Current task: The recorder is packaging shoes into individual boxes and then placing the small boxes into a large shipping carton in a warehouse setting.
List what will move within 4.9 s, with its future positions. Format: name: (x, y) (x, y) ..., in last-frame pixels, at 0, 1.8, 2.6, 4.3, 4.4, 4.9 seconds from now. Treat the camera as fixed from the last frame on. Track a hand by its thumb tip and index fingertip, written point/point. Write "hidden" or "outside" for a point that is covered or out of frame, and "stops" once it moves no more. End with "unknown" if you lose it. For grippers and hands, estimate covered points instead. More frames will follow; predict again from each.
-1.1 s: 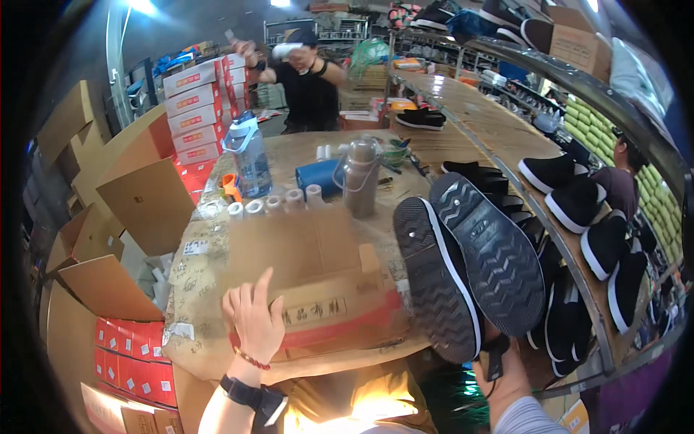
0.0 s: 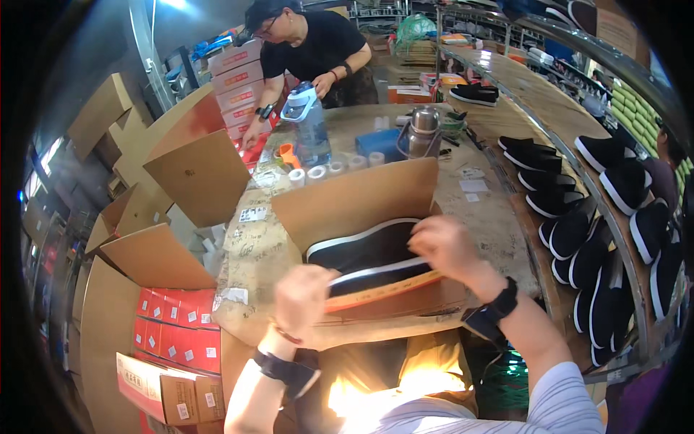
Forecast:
brown shoe box with red stripe: (363, 233) (220, 315) outside (137, 404) stops
brown shoe box with red stripe: (401, 304) (401, 304) (401, 304) (350, 249) (355, 255) (366, 258)
left hand: (326, 277)/(333, 275) (321, 372)/(300, 351) outside (273, 238)/(281, 231) (290, 242)/(290, 234) (307, 261)/(292, 230)
right hand: (423, 240)/(424, 241) (346, 343)/(324, 323) (360, 357)/(342, 362) (433, 245)/(427, 219) (390, 250)/(384, 235) (423, 221)/(423, 196)

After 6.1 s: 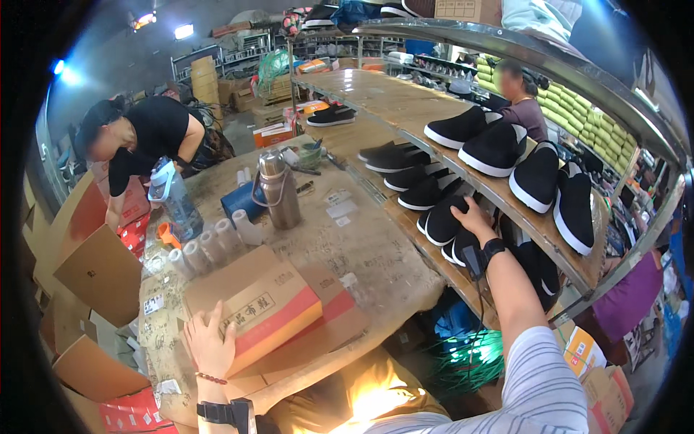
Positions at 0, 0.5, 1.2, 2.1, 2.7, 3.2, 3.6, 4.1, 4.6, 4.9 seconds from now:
brown shoe box with red stripe: (255, 307) (226, 323) (226, 323) (252, 321) (265, 330) (147, 427) outside stops
brown shoe box with red stripe: (331, 315) (331, 315) (331, 315) (331, 315) (331, 315) (331, 315) (253, 320) (260, 316) (266, 314) (258, 323)
black cloth shoe: (446, 219) (344, 296) (242, 344) hidden hidden hidden hidden hidden hidden hidden
black cloth shoe: (471, 241) (399, 263) (234, 264) hidden hidden hidden hidden hidden hidden hidden
left hand: (228, 326)/(213, 301) (321, 347)/(312, 322) (179, 341)/(174, 334) (246, 364)/(222, 317) (274, 382)/(241, 359) outside/(164, 426) (185, 430)/(156, 416) (208, 416)/(182, 401) (230, 386)/(203, 378) (229, 388)/(203, 370)
right hand: (456, 204)/(470, 194) (396, 271)/(366, 269) (269, 286)/(272, 276) (305, 314)/(263, 288) (325, 278)/(314, 275) (280, 323)/(272, 316) (319, 311)/(317, 311) (343, 299)/(340, 298) (362, 337)/(347, 305) (352, 331)/(352, 300)

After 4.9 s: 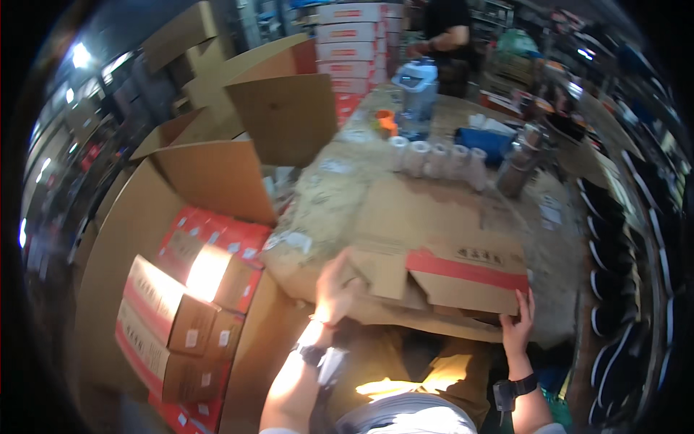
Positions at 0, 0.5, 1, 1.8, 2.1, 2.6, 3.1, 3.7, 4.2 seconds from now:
brown shoe box with red stripe: (445, 250) (469, 237) (453, 230) (452, 240) (455, 241) (456, 223) (456, 221) (449, 225) (457, 222)
black cloth shoe: (612, 285) (612, 285) (612, 285) (612, 285) (606, 284) (559, 290) (489, 251) (458, 266) (458, 266)
black cloth shoe: (612, 319) (612, 319) (612, 319) (612, 319) (605, 314) (597, 296) (564, 246) (453, 237) (453, 237)
left hand: (357, 282)/(347, 251) (372, 214)/(375, 204) (404, 228)/(396, 182) (403, 243)/(409, 216) (426, 254)/(432, 227) (440, 276)/(457, 262) (450, 265)/(464, 249) (411, 240)/(373, 190) (400, 203)/(405, 205)
right hand: (498, 313)/(520, 289) (559, 253)/(568, 219) (550, 203)/(554, 197) (549, 246)/(552, 238) (612, 286)/(623, 290) (569, 311)/(557, 302) (545, 258)/(544, 254) (496, 245)/(510, 225) (490, 251)/(510, 218)

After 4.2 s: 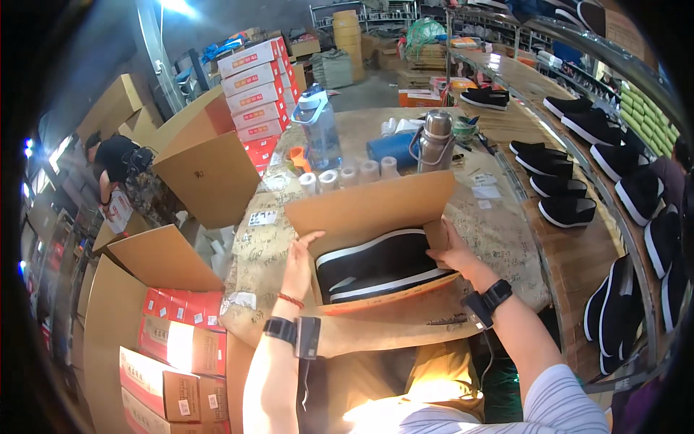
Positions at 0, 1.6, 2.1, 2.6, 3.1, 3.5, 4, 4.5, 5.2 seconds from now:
brown shoe box with red stripe: (374, 241) (213, 336) (125, 379) hidden hidden hidden hidden hidden (120, 378)
white, orange and red shoe box: hidden hidden hidden hidden (616, 423) (616, 423) (610, 416) (566, 394) (368, 278)
white, orange and red shoe box: hidden hidden hidden hidden hidden hidden hidden (569, 384) (464, 359)
left hand: (309, 243)/(319, 241) (284, 376)/(247, 358) (109, 394)/(116, 381) (186, 358)/(157, 334) (467, 366)/(476, 356) (468, 364)/(473, 354) (479, 373)/(492, 366) (471, 362)/(474, 352) (293, 325)/(273, 309)
right hand: (424, 254)/(435, 214) (340, 344)/(325, 323) (395, 314)/(386, 314) (427, 368)/(421, 358) (534, 430)/(523, 433) (596, 389)/(614, 365) (622, 418)/(623, 418) unknown

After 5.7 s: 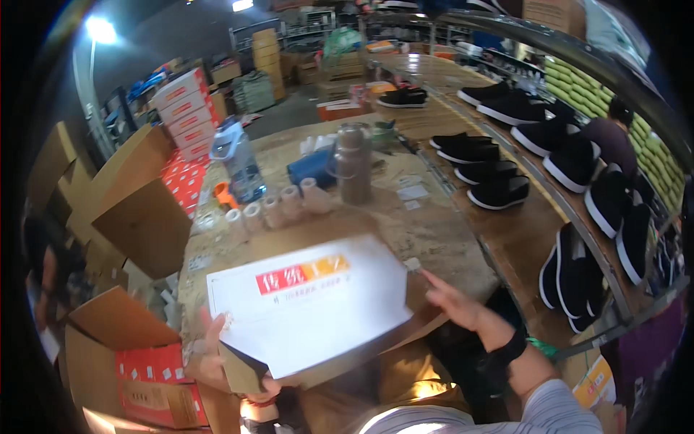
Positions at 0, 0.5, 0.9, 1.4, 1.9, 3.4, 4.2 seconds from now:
white, orange and red shoe box: (309, 304) (316, 286) (321, 294) (325, 291) (342, 282) (327, 287) (345, 294)
black cloth shoe: (605, 200) (605, 200) (605, 200) (605, 200) (608, 197) (348, 309) hidden
black cloth shoe: (633, 239) (633, 239) (633, 239) (633, 239) (639, 219) (327, 285) hidden
left hand: (281, 376)/(222, 329) (258, 278)/(245, 257) (270, 297)/(246, 264) (264, 291)/(243, 259) (304, 297)/(295, 272) (320, 327)/(326, 322) (303, 339)/(297, 292)
right hand: (425, 297)/(421, 271) (340, 266)/(340, 262) (363, 255)/(371, 217) (387, 250)/(391, 226) (617, 173)/(627, 177) (363, 286)/(358, 283) (398, 286)/(368, 251)

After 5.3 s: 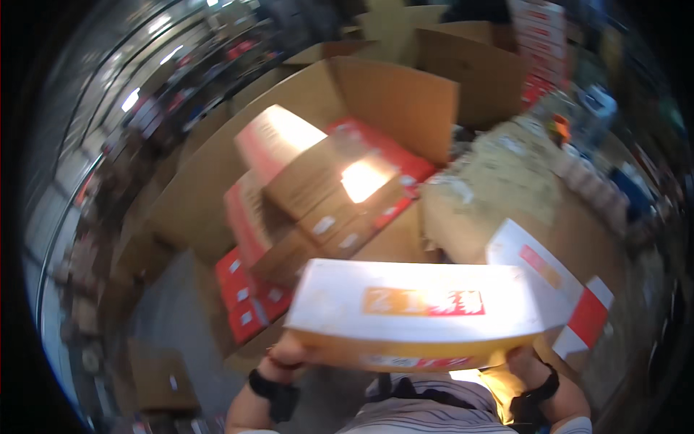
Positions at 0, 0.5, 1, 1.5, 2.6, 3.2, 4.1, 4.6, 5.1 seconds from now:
white, orange and red shoe box: (412, 312) (168, 321) (194, 327) (196, 318) (230, 337) hidden hidden hidden hidden
white, orange and red shoe box: (553, 282) (553, 282) (553, 282) (553, 282) (553, 282) (553, 276) (592, 260) (571, 257) (576, 274)
left hand: (318, 355)/(323, 303) (175, 348)/(152, 303) (185, 359)/(160, 309) (203, 347)/(189, 296) (247, 337)/(229, 322) (435, 304)/(442, 279) (549, 187)/(549, 181) (554, 230)/(564, 183) (557, 238)/(569, 215)
right hand: (509, 351)/(498, 309) (391, 344)/(370, 324) (363, 337)/(352, 321) (235, 345)/(204, 310) (272, 334)/(257, 323) (571, 343)/(593, 332) (634, 335)/(646, 310) (648, 284)/(652, 277) (612, 281)/(634, 273)

